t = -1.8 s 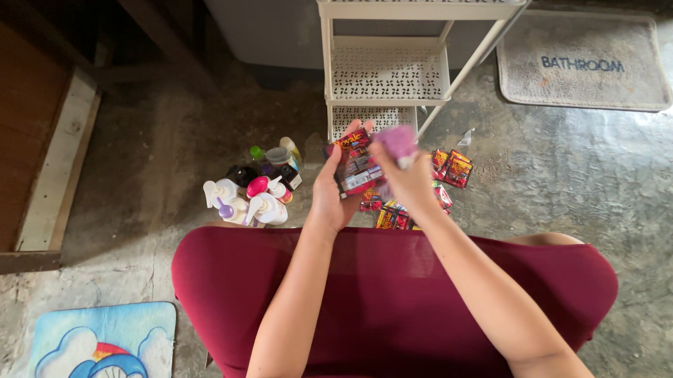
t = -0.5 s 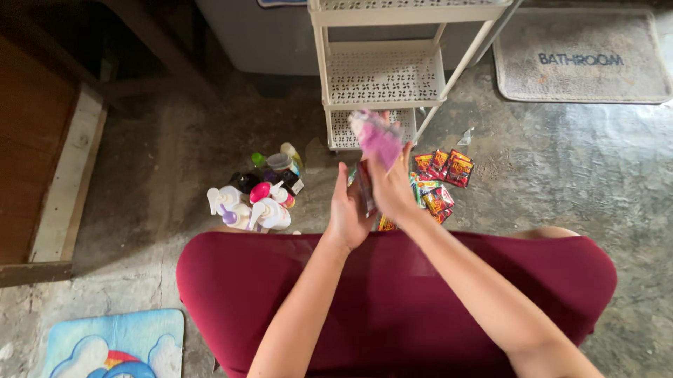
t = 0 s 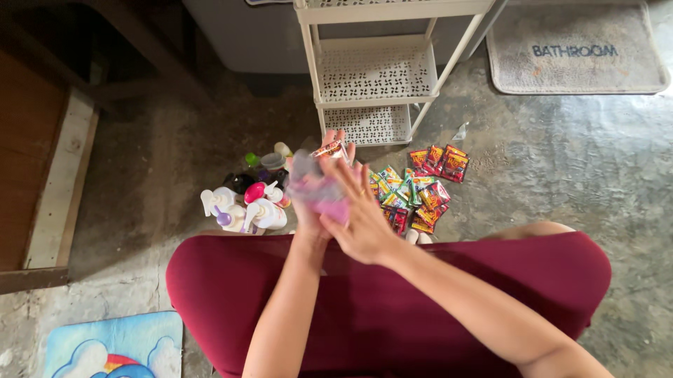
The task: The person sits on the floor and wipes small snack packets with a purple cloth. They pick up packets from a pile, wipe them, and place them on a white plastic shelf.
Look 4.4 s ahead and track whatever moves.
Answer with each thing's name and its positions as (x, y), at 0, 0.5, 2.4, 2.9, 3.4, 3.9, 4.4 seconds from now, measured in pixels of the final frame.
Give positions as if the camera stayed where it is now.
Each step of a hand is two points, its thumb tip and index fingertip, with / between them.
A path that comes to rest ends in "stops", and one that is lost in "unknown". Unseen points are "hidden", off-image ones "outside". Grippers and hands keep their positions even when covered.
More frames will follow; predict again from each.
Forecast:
purple cloth: (319, 192) (409, 135) (446, 119) (412, 172) (441, 187) (441, 188) (423, 171)
dark red Royale packet: (330, 153) (343, 173) outside hidden hidden hidden hidden
dark red Royale packet: (453, 165) (453, 165) (453, 165) (453, 165) (453, 165) (450, 168) (391, 156)
left hand: (292, 160)/(335, 136) (327, 167)/(344, 139) unknown
right hand: (331, 196)/(327, 159) (412, 132)/(389, 131) (441, 112)/(430, 121) (403, 183)/(410, 189) (443, 174)/(462, 180) (443, 180)/(461, 186) (411, 157)/(416, 158)

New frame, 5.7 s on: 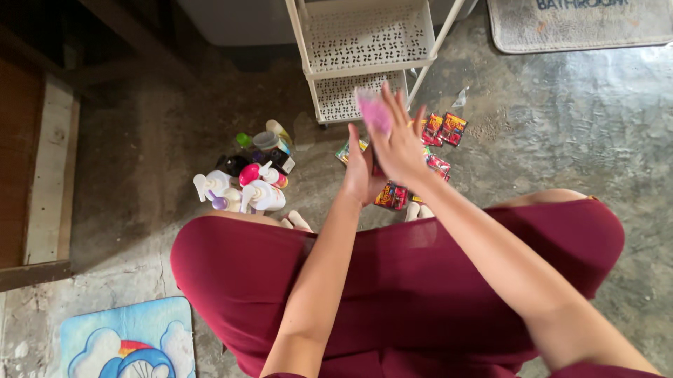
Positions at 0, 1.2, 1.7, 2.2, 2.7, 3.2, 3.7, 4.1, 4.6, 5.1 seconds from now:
purple cloth: (374, 112) (339, 152) (360, 132) (360, 116) (450, 70) (384, 101) (361, 136) (348, 160) (375, 113) (343, 151)
dark red Royale packet: (373, 160) (378, 126) (372, 142) (366, 158) (388, 138) (377, 154) (373, 151) (369, 148) (364, 145) hidden
left hand: (346, 127)/(392, 124) (327, 130)/(374, 113) (332, 132)/(385, 122) (328, 129)/(379, 118) (376, 134)/(381, 120) (347, 132)/(386, 120) (345, 134)/(382, 123) (310, 136)/(365, 115) (304, 134)/(366, 120) (329, 133)/(381, 120)
right hand: (366, 133)/(374, 98) (348, 156)/(350, 118) (365, 140)/(359, 112) (362, 130)/(362, 101) (467, 77)/(446, 72) (378, 125)/(372, 107) (371, 144)/(374, 113) (358, 162)/(349, 131) (370, 131)/(368, 106) (354, 160)/(349, 127)

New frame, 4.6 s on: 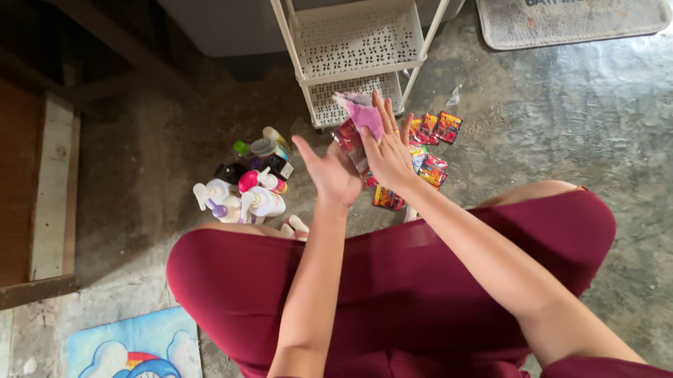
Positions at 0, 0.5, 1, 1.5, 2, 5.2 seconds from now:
purple cloth: (362, 114) (332, 154) (349, 111) (351, 142) (367, 101) (397, 105)
dark red Royale packet: (352, 147) hidden hidden hidden (367, 151) outside
left hand: (293, 139)/(355, 122) (318, 137)/(370, 121) (324, 133)/(382, 135) (294, 141)/(354, 114) (318, 134)/(374, 118) outside
right hand: (358, 133)/(355, 108) (343, 163)/(337, 130) (358, 127)/(359, 100) (361, 145)/(367, 117) (364, 123)/(357, 100) (387, 113)/(392, 133)

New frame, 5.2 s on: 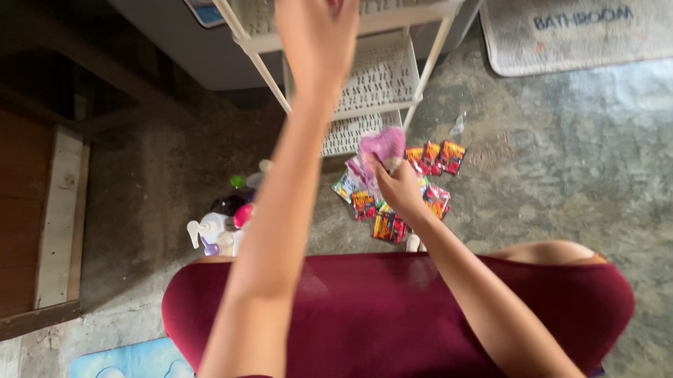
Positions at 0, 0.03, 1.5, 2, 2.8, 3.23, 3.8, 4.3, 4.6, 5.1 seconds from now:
purple cloth: (381, 150) (378, 149) (422, 164) (388, 117) (344, 172) (315, 225) (356, 132) (345, 186) (308, 229) (339, 166)
dark red Royale packet: (452, 158) (452, 158) (427, 183) (323, 181) (322, 206) (334, 191) (325, 210) (327, 195) (329, 187) (312, 203)
left hand: outside (358, 0)/(346, 20) (357, 177)/(364, 190) (271, 157)/(327, 133) (279, 187)/(337, 170) (283, 185)/(337, 165) (297, 184)/(340, 167) (308, 176)/(312, 158) (293, 185)/(339, 166) (291, 185)/(332, 169)
right hand: (369, 159)/(375, 178) (369, 162)/(376, 180) (415, 168)/(425, 168) (387, 133)/(391, 133) (333, 207)/(324, 180) (325, 236)/(321, 195) (355, 150)/(348, 144) (329, 211)/(326, 199) (302, 247)/(296, 211) (318, 206)/(317, 183)

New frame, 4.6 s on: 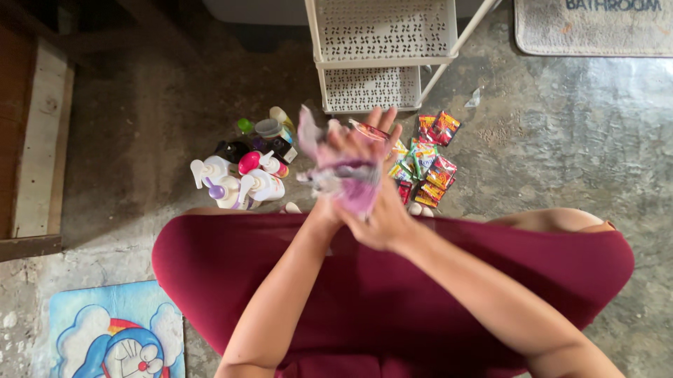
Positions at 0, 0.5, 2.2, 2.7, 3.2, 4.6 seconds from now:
purple cloth: (345, 178) (376, 117) (432, 106) (433, 102) (433, 102) (448, 81)
dark red Royale packet: (368, 136) (344, 154) hidden outside hidden hidden
dark red Royale packet: (370, 172) (370, 172) (370, 172) (370, 172) (370, 172) (395, 112)
left hand: (325, 132)/(375, 117) (321, 133)/(362, 121) unknown
right hand: (337, 197)/(333, 158) (350, 157)/(348, 133) (434, 99)/(420, 98) (430, 100)/(420, 118) (423, 101)/(419, 126) (432, 107)/(436, 83)

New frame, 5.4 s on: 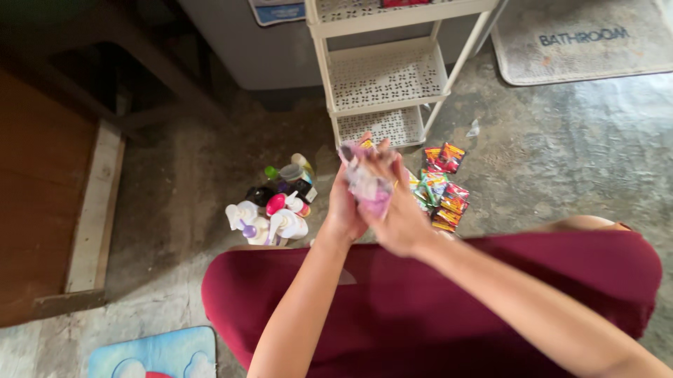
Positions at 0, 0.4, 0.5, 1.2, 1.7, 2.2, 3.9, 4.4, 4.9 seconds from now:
purple cloth: (367, 183) (398, 154) (399, 150) (404, 168) (389, 149) (368, 192) (438, 133) stops
dark red Royale packet: (367, 145) (371, 171) (370, 162) (370, 171) (366, 187) hidden hidden outside outside
left hand: (352, 154)/(375, 139) (357, 152)/(382, 140) (358, 150)/(382, 138) (359, 151)/(363, 143) (334, 151)/(373, 135) (344, 158)/(382, 143) unknown
right hand: (371, 186)/(369, 153) (380, 177)/(376, 155) (379, 175)/(376, 150) (401, 160)/(393, 151) (368, 182)/(366, 160) (365, 203)/(361, 171) (430, 135)/(420, 166) stops

